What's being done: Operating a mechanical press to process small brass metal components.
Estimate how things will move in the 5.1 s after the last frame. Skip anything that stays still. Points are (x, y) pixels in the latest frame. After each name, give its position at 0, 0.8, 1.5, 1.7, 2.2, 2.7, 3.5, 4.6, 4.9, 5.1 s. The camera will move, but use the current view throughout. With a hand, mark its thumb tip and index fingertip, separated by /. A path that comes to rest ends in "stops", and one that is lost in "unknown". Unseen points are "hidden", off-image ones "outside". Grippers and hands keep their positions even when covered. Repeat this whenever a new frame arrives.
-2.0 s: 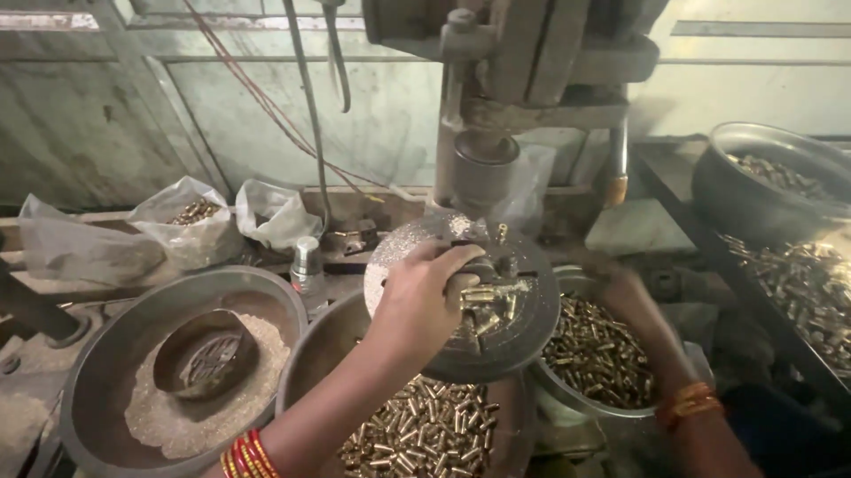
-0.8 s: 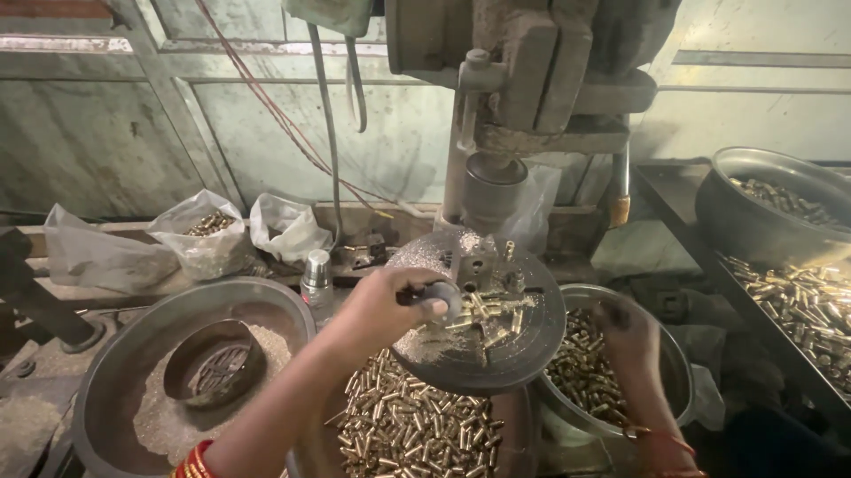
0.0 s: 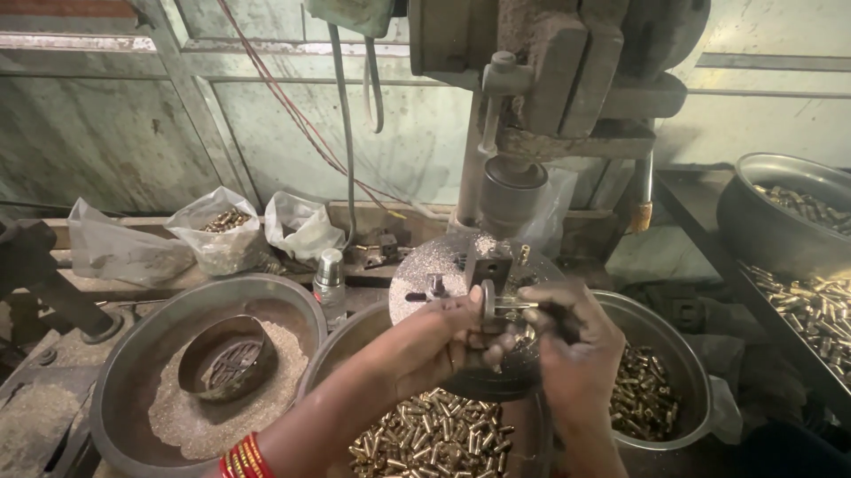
round steel holder with disc knob: (485, 303) (489, 291) (496, 308) (490, 292) (489, 287) (448, 305) (470, 295) (494, 303) (486, 292) (484, 291)
small brass pin: hidden hidden hidden hidden hidden (583, 297) (496, 293) hidden hidden hidden
left hand: (486, 306)/(501, 316) (475, 295)/(461, 252) (479, 312)/(469, 240) (470, 293)/(452, 244) (481, 296)/(500, 272) (453, 315)/(458, 293) (467, 296)/(473, 299) (476, 305)/(469, 244) (463, 291)/(446, 246) (461, 293)/(468, 263)
right hand: (535, 312)/(529, 292) (543, 305)/(537, 293) (584, 139)/(589, 111) (570, 124)/(585, 99) (560, 350)/(555, 344) (589, 301)/(585, 286) (512, 302)/(510, 275) (587, 136)/(596, 106) (579, 147)/(577, 137) (584, 209)/(579, 188)

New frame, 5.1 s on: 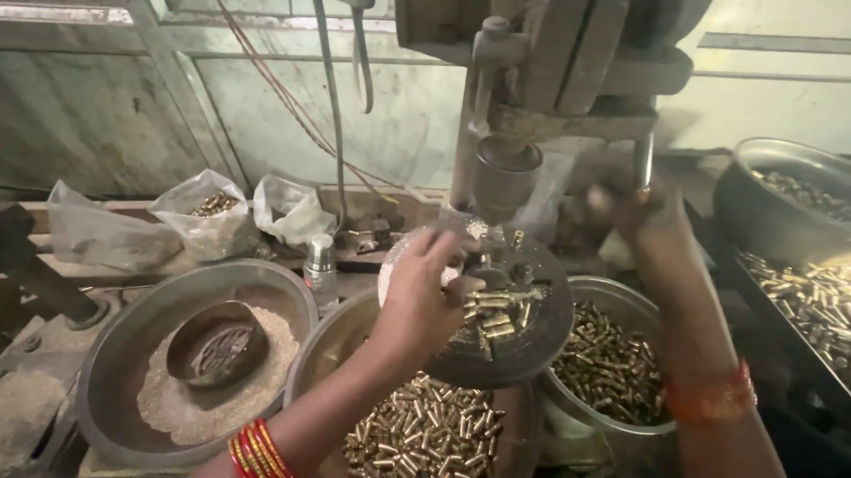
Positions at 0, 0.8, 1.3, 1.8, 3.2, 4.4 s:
round steel holder with disc knob: (487, 279) (454, 297) (466, 287) (465, 279) (482, 278) (461, 295)
left hand: (463, 281)/(470, 249) (465, 310)/(473, 286) (466, 294)/(475, 284) (464, 293)/(474, 274) (460, 280)/(460, 244) (462, 307)/(472, 287)
right hand: (590, 193)/(585, 171) (588, 313)/(589, 294) (517, 294)/(517, 280) (530, 288)/(523, 272) (586, 172)/(581, 151) (540, 292)/(545, 281)

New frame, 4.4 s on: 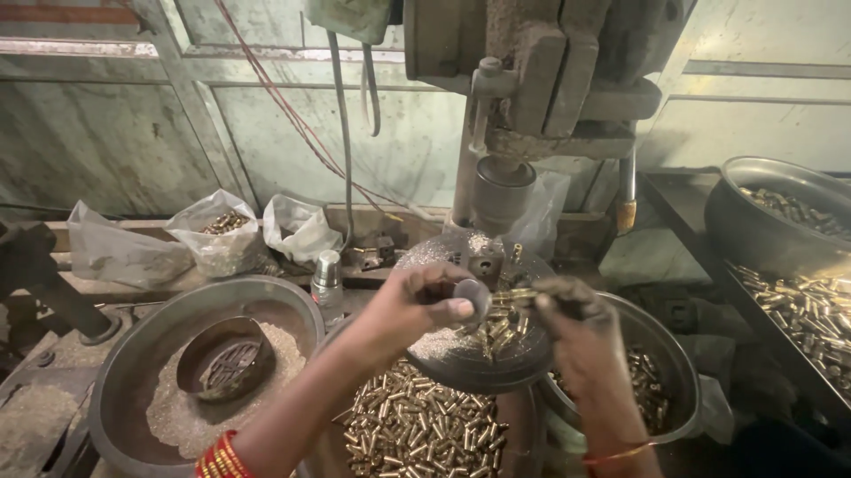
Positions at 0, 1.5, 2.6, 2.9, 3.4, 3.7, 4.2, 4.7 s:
round steel holder with disc knob: (468, 300) (489, 293) (488, 289) (486, 296) (453, 297) (456, 290) (473, 290) (483, 287)
small brass pin: hidden hidden hidden hidden (520, 294) (484, 293) hidden hidden
left hand: (469, 310)/(478, 292) (481, 298)/(464, 230) (488, 300)/(501, 273) (493, 309)/(498, 287) (452, 299)/(463, 281) (455, 298)/(471, 286) (471, 303)/(476, 276) (475, 295)/(456, 227)
right hand: (541, 299)/(546, 289) (584, 164)/(592, 147) (556, 321)/(547, 318) (552, 328)/(548, 324) (535, 297)/(535, 281) (493, 298)/(491, 283) (524, 294)/(521, 277) (591, 177)/(620, 137)

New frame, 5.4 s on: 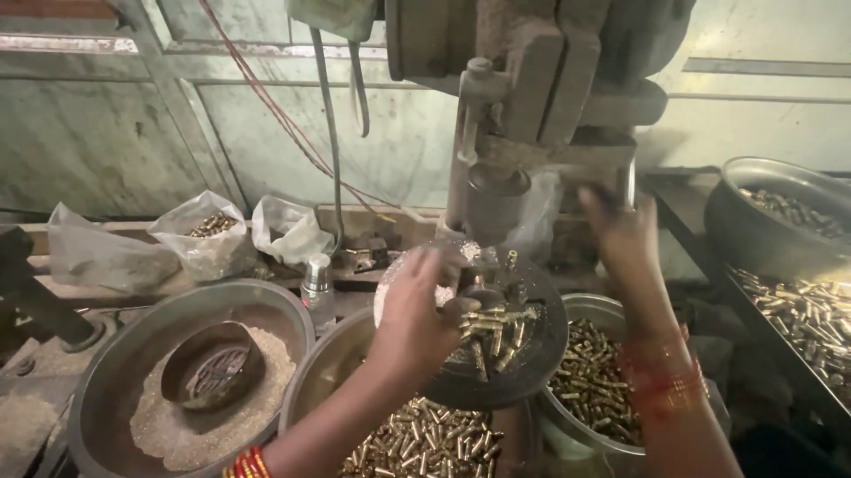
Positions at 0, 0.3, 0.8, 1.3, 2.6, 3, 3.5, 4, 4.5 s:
round steel holder with disc knob: (483, 297) (478, 303) (471, 310) (431, 306) (475, 299) (484, 306) (477, 301) (477, 304) (442, 313)
chrome press lever with orange tip: (628, 183) (619, 200) stops
left hand: (459, 302)/(458, 263) (474, 315)/(487, 282) (482, 326)/(490, 311) (432, 310)/(438, 284) (469, 308)/(460, 270) (475, 313)/(454, 237) (468, 300)/(441, 261) (479, 310)/(489, 288) (448, 323)/(456, 293)
right hand: (573, 197)/(572, 184) (556, 329)/(558, 330) (543, 338)/(542, 331) (567, 297)/(570, 284) (537, 298)/(535, 286) (581, 159)/(585, 139) (562, 161)/(568, 154) (539, 344)/(538, 343) (591, 293)/(588, 288)

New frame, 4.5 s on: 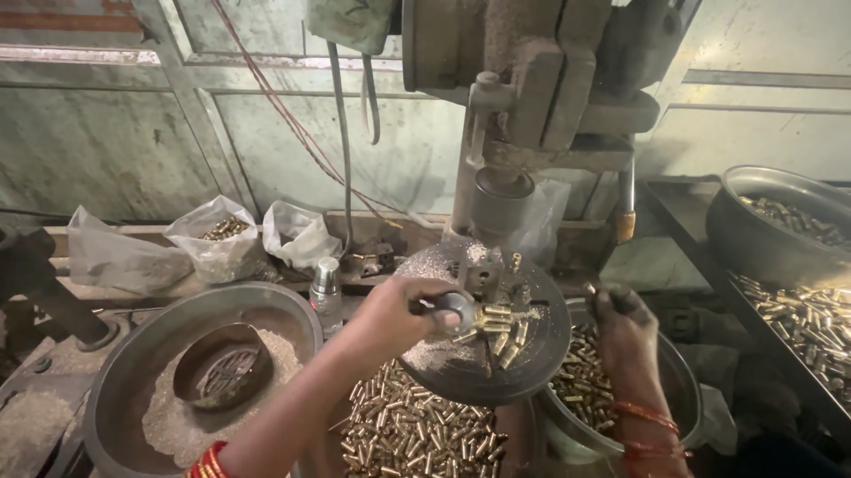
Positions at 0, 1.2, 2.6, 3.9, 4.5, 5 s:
round steel holder with disc knob: (453, 312) (468, 301) (485, 313) (436, 317) (459, 314) (460, 303)
small brass pin: hidden hidden hidden (575, 311) (492, 310) hidden
left hand: (460, 322)/(467, 293) (466, 311)/(466, 298) (474, 313)/(455, 252) (441, 328)/(446, 305) (459, 317)/(464, 311) (454, 313)/(459, 289)
right hand: (599, 297)/(596, 292) (523, 306)/(524, 286) (576, 165)/(584, 143) (586, 320)/(582, 309) (506, 318)/(506, 303) (511, 314)/(509, 292)

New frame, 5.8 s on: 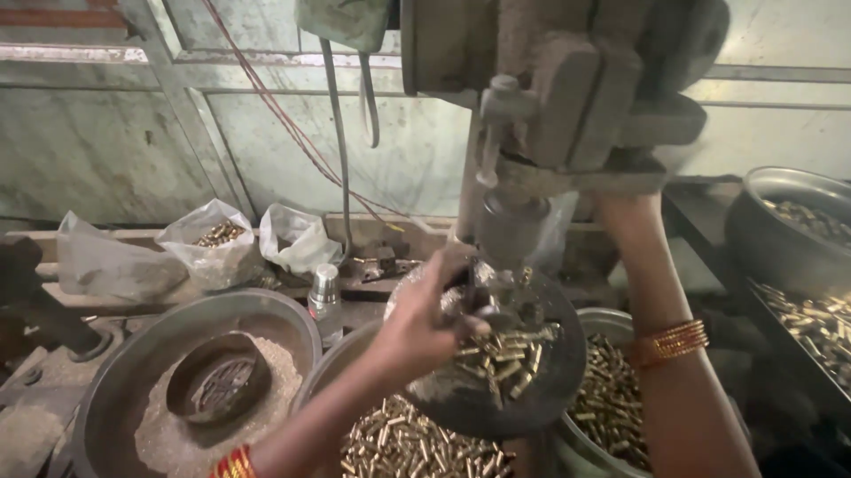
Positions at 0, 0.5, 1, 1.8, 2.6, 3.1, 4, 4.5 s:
round steel holder with disc knob: (495, 319) (494, 316) (494, 320) (456, 323) (486, 319) (487, 318) (468, 336) (429, 334)
left hand: (479, 326)/(468, 249) (464, 313)/(449, 269) (481, 327)/(503, 300) (457, 332)/(472, 310) (478, 327)/(484, 299) (473, 323)/(462, 248) (480, 340)/(486, 317) (430, 337)/(436, 319)
right hand: (594, 178)/(593, 154) (582, 170)/(586, 161) (563, 364)/(565, 354) (545, 325)/(547, 313) (533, 330)/(524, 315) (583, 180)/(600, 149) (580, 281)/(579, 258) (502, 337)/(486, 313)

